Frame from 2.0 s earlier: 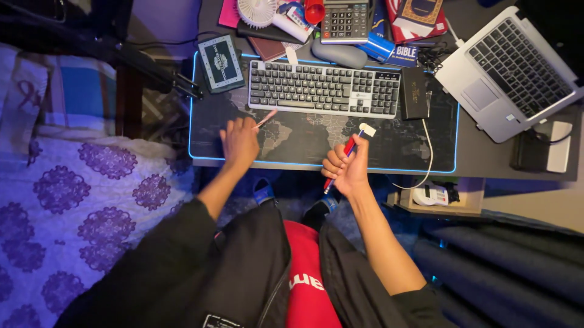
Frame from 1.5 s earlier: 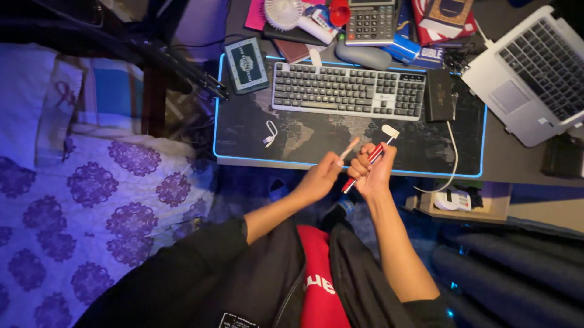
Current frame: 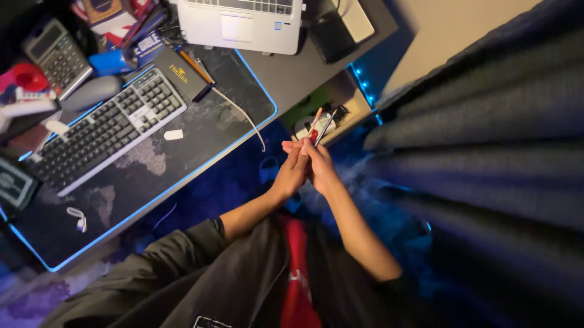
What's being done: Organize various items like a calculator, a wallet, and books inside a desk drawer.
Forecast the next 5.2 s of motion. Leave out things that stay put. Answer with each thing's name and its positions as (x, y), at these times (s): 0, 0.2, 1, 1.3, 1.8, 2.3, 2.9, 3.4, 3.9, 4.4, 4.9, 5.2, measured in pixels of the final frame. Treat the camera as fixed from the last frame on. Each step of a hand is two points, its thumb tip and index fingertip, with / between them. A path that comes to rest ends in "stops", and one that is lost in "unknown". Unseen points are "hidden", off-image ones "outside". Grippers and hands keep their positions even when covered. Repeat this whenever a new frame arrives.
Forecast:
bunch of red and blue pens: (315, 137) (317, 147) (362, 131) (354, 139) (334, 141) (335, 143) (349, 141) (357, 142) (360, 139) (357, 126) (362, 99) (363, 105)
pink pen: (315, 122) (326, 119) (364, 110) (355, 120) hidden hidden (346, 133) (351, 131) (357, 129) hidden hidden hidden
left hand: (304, 153)/(309, 153) (307, 144)/(311, 144) (355, 130)/(348, 131) (355, 138)/(352, 141) (336, 137)/(344, 144) (348, 141)/(348, 143) (351, 145)/(357, 144) (353, 141)/(359, 148) (360, 139)/(360, 143) (362, 124)/(361, 127) (365, 95)/(363, 98) (364, 96)/(359, 100)
right hand: (307, 140)/(292, 144) (319, 129)/(308, 134) (363, 111)/(348, 112) (361, 118)/(345, 126) (356, 131)/(348, 126) (358, 147)/(338, 129) (372, 105)/(356, 101) (363, 105)/(358, 108) (362, 113)/(354, 114) (363, 103)/(358, 106) (381, 96)/(375, 100) (379, 95)/(374, 99)

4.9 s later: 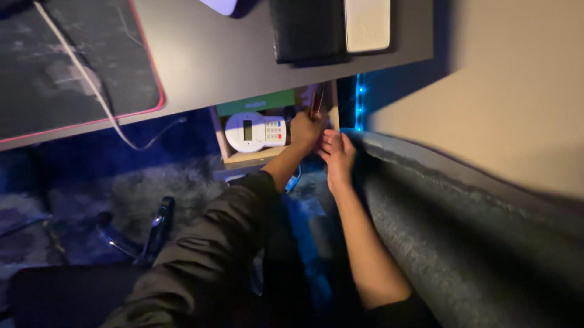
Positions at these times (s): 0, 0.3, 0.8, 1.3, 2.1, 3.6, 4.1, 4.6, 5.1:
bunch of red and blue pens: (317, 103) (316, 106) (320, 112) (319, 119) (319, 116) (298, 119) stops
left hand: (319, 113)/(315, 113) (319, 105)/(311, 106) (323, 120)/(317, 131) (315, 124)/(321, 132) (314, 130)/(314, 127) (204, 172)/(227, 171) (10, 289)/(7, 230) outside (118, 236)/(155, 211)
right hand: (335, 133)/(327, 132) (334, 131)/(326, 131) (329, 132)/(321, 132) (323, 127)/(319, 127) (322, 140)/(321, 130) (221, 190)/(213, 178) (44, 234)/(26, 208) outside (193, 178)/(204, 150)

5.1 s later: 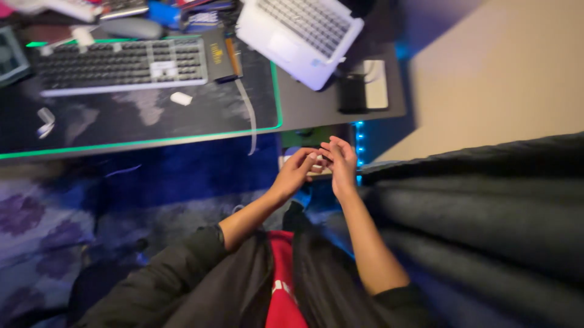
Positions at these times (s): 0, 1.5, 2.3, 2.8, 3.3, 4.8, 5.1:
black leather wallet: (351, 93) (342, 101) (317, 141) (294, 147) (309, 139) hidden hidden
dark brown wallet: hidden hidden (345, 100) (341, 108) (355, 128) (326, 140) (322, 146)
left hand: (314, 154)/(320, 153) (329, 114)/(318, 112) (304, 155)/(300, 148) (287, 162)/(288, 146) (296, 151)/(298, 134) (324, 133)/(317, 123) (317, 123)/(306, 125)
right hand: (335, 143)/(332, 138) (349, 116)/(349, 109) (328, 120)/(356, 95) (344, 117)/(339, 111) (383, 124)/(348, 120) (335, 119)/(327, 118) (328, 124)/(322, 119)

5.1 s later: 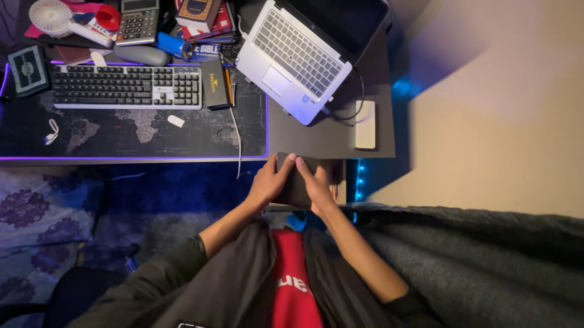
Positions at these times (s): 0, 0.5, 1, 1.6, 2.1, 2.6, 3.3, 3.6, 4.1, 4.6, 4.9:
dark brown wallet: (296, 179) (288, 173) (287, 206) (320, 219) (334, 197) (338, 191) (351, 201) (358, 201) (326, 200) (316, 211) (311, 200)
left hand: (292, 157)/(285, 158) (280, 157)/(277, 158) (279, 208)/(279, 208) (310, 221)/(311, 220) (329, 200)/(324, 194) (333, 192)/(331, 194) (344, 219)/(341, 214) (343, 223)/(342, 219) (324, 203)/(319, 199) (314, 213)/(311, 206) (308, 206)/(305, 201)
right hand: (302, 160)/(300, 154) (291, 174)/(289, 166) (293, 205)/(291, 201) (323, 226)/(322, 222) (338, 202)/(338, 199) (343, 195)/(342, 192) (357, 208)/(358, 205) (363, 209)/(364, 205) (344, 210)/(342, 211) (330, 220)/(327, 218) (347, 180)/(339, 176)

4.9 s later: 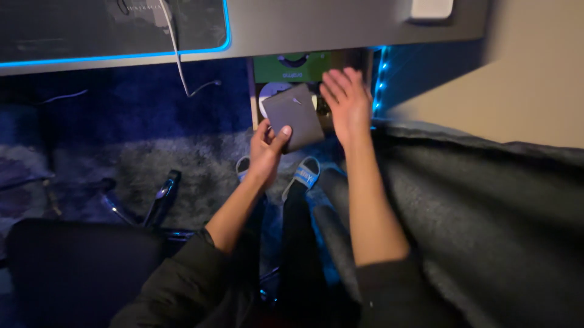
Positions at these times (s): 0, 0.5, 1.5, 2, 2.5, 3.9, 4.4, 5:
dark brown wallet: (294, 118) (275, 123) (305, 110) (331, 84) (348, 87) (348, 85) (349, 82) (353, 81)
left hand: (288, 130)/(284, 119) (267, 137)/(263, 122) (299, 120)/(293, 108) (323, 89)/(318, 81) (338, 92)/(328, 83) (334, 102)/(325, 76) (332, 99)/(334, 56) (334, 90)/(347, 51)
right hand: (358, 74)/(343, 66) (328, 44)/(323, 33) (325, 136)/(315, 130) (376, 103)/(365, 107) (360, 78)/(370, 72) (345, 102)/(354, 87) (336, 103)/(347, 88) (326, 107)/(338, 88)

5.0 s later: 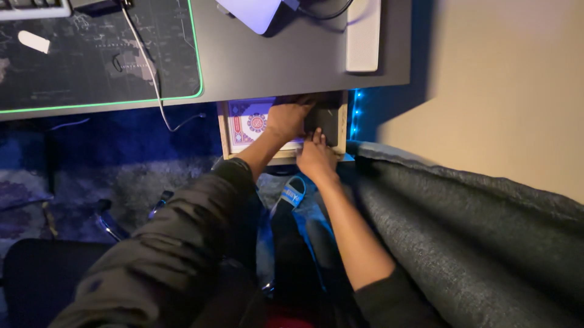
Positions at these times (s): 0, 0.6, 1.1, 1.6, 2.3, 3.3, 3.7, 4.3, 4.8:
dark brown wallet: (322, 124) (320, 125) (317, 126) (309, 133) (304, 128) (304, 128) (304, 128) hidden hidden
left hand: (305, 133)/(315, 99) (309, 157)/(310, 137) (304, 160)/(307, 142) (299, 157)/(301, 139) (283, 152)/(284, 146) (133, 107)/(135, 106) (87, 84)/(88, 81) unknown
right hand: (299, 147)/(310, 129) (314, 134)/(320, 115) (311, 144)/(310, 129) (311, 143)/(309, 142) (299, 160)/(300, 149) outside outside outside outside

